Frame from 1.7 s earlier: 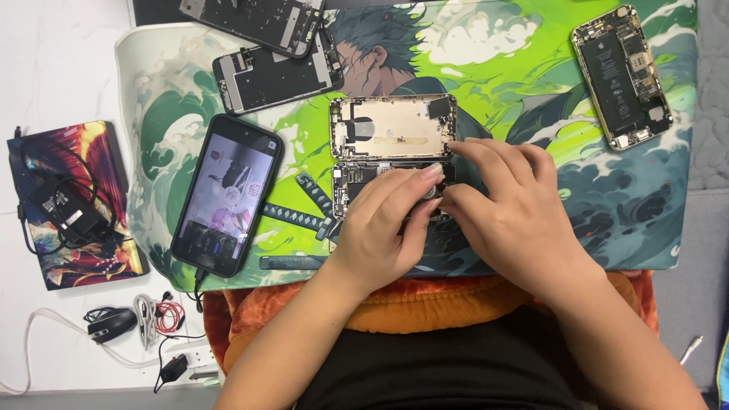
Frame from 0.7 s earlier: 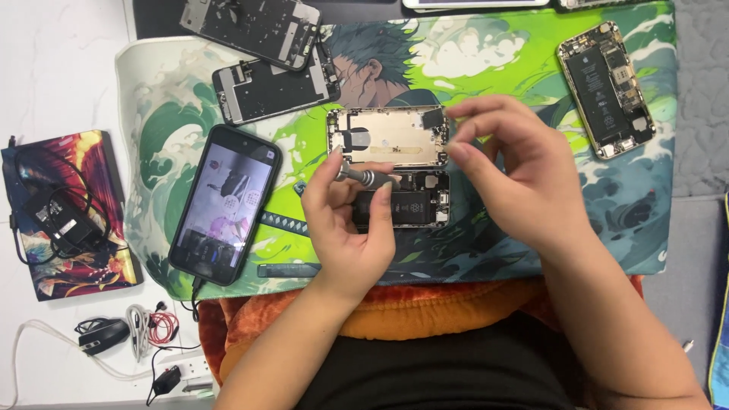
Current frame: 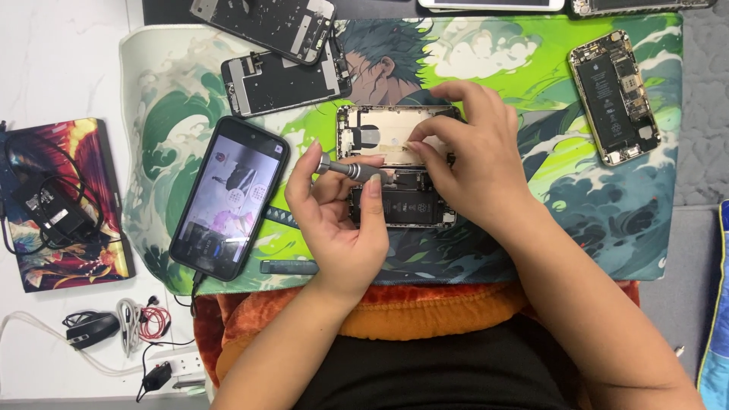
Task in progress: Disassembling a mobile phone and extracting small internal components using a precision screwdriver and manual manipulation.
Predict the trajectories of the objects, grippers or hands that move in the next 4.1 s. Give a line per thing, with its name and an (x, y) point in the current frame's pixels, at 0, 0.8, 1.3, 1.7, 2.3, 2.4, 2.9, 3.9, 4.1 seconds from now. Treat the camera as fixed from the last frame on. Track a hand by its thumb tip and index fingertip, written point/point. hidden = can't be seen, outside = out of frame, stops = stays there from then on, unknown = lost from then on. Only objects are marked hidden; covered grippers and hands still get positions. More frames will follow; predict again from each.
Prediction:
gray precision screwdriver: (358, 172) (461, 184) (467, 191) (472, 196) (459, 193) (458, 191) (444, 183) (460, 184) (451, 183)
left hand: (378, 186)/(322, 147) (460, 194)/(468, 166) (466, 209)/(495, 184) (458, 229)/(495, 196) (456, 212)/(482, 188) (462, 204)/(481, 187) (449, 194)/(444, 162) (457, 195)/(464, 171) (463, 205)/(482, 180)
right hand: (419, 149)/(423, 145) (451, 220)/(462, 162) (456, 219)/(459, 163) (457, 219)/(457, 163) (449, 222)/(454, 163) (450, 220)/(455, 163) (460, 204)/(466, 186) (450, 221)/(460, 157) (451, 222)/(457, 157)

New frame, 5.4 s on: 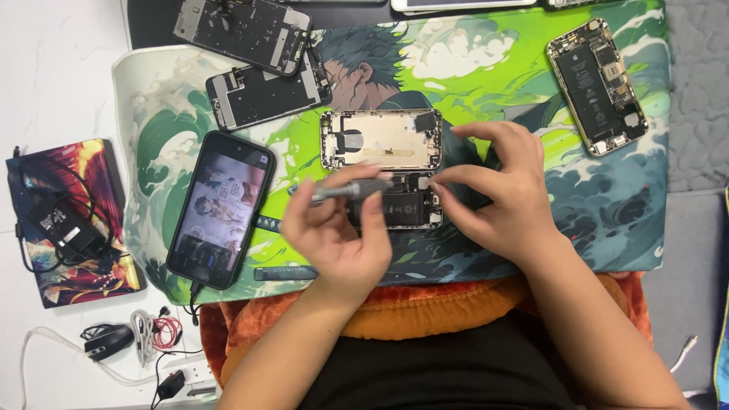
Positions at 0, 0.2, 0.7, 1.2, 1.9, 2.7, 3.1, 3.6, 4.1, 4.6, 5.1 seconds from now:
gray precision screwdriver: (354, 189) (337, 190) (336, 189) (380, 179) (430, 185) (449, 214) (446, 209) (445, 209) (411, 198) (336, 205) (331, 199)
left hand: (378, 196)/(317, 183) (362, 198)/(293, 185) (363, 198)/(292, 180) (401, 195)/(356, 154) (441, 207)/(442, 185) (438, 242)/(472, 215) (438, 238)/(467, 208) (448, 226)/(462, 206) (421, 206)/(394, 181) (359, 207)/(296, 202) (355, 205)/(289, 194)
right hand: (438, 188)/(440, 180) (412, 168)/(413, 160) (392, 164)/(396, 154) (435, 222)/(439, 167) (434, 225)/(435, 165) (437, 221)/(435, 167) (435, 228)/(433, 168) (437, 227)/(431, 165) (439, 210)/(443, 200) (412, 177)/(410, 168) (396, 158)/(397, 153)

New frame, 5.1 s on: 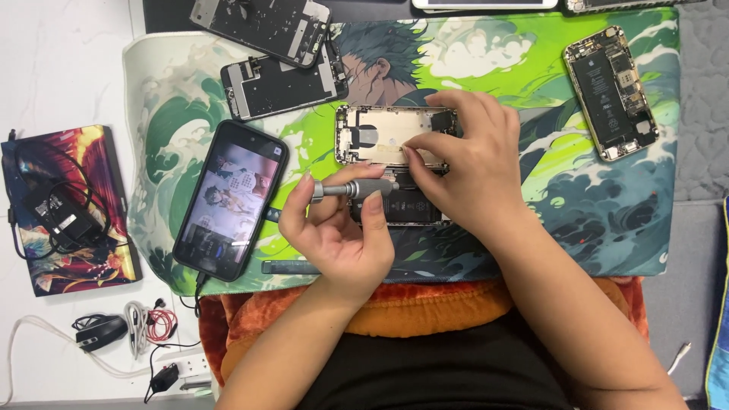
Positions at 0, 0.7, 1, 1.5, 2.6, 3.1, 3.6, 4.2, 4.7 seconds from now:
gray precision screwdriver: (355, 189) (427, 182) (457, 185) (461, 186) (469, 191) (462, 183) (440, 183) (352, 182) (357, 183)
left hand: (375, 197)/(317, 181) (435, 191)/(418, 156) (455, 196)/(457, 173) (460, 196)/(467, 177) (450, 227)/(492, 189) (461, 205)/(483, 178) (443, 193)/(432, 165) (368, 194)/(309, 173) (374, 193)/(318, 170)
right hand: (413, 153)/(415, 148) (470, 182)/(480, 186) (447, 220)/(453, 158) (449, 221)/(452, 160) (450, 222)/(450, 163) (447, 217)/(455, 164) (456, 197)/(465, 188) (417, 156)/(419, 148) (411, 159)/(409, 147)

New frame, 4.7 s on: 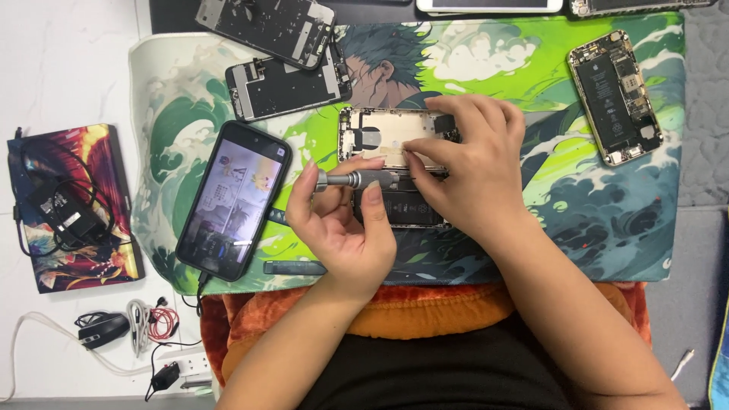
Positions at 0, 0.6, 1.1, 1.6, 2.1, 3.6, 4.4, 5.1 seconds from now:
gray precision screwdriver: (359, 180) (400, 183) (454, 189) (465, 206) (459, 189) (333, 166) (379, 135) (421, 162)
left hand: (376, 190)/(320, 167) (412, 194)/(390, 165) (463, 205)/(472, 186) (447, 240)/(487, 211) (463, 207)/(474, 189) (357, 179)/(282, 153) (393, 151)/(363, 107) (425, 175)/(419, 135)
right hand: (413, 157)/(411, 145) (448, 227)/(457, 159) (450, 222)/(452, 160) (451, 224)/(450, 161) (449, 220)/(453, 160) (440, 151)/(444, 148) (441, 183)/(443, 168) (444, 180)/(445, 165)

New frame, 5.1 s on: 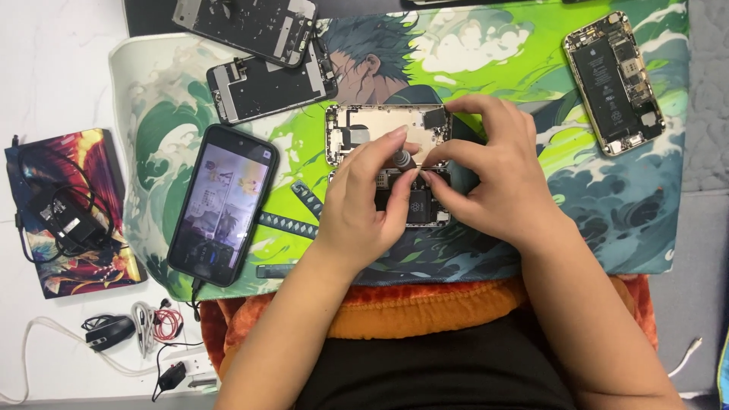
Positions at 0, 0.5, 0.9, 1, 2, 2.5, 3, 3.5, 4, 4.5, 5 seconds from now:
gray precision screwdriver: (404, 161) (405, 164) (405, 166) (404, 165) (401, 162) (387, 158) (389, 156) (397, 159) (398, 160) (396, 160) (403, 164)
left hand: (411, 173)/(399, 133) (413, 176)/(405, 142) (412, 176)/(406, 144) (411, 177)/(405, 144) (408, 174)/(399, 140) (400, 170)/(374, 136) (398, 168)/(378, 132) (404, 168)/(396, 139) (405, 167)/(398, 138) (404, 168)/(394, 140) (411, 175)/(401, 146)
right hand: (432, 177)/(432, 162) (432, 177)/(434, 162) (432, 182)/(432, 163) (431, 188)/(431, 167) (428, 172)/(431, 164) (430, 176)/(432, 167) (429, 172)/(429, 164) (428, 169)/(431, 162) (432, 175)/(428, 167) (426, 205)/(425, 176) (417, 217)/(421, 178)

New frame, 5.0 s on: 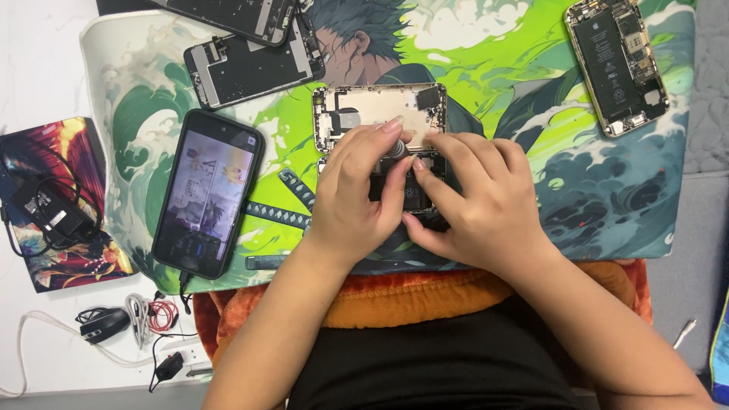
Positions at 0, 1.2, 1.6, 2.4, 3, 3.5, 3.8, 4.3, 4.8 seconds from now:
left hand: (406, 160)/(393, 130) (406, 158)/(396, 128) (405, 157)/(397, 128) (405, 159)/(396, 132) (404, 157)/(396, 132) (407, 158)/(402, 139) (410, 157)/(412, 144) (404, 159)/(397, 130) (413, 161)/(417, 145)

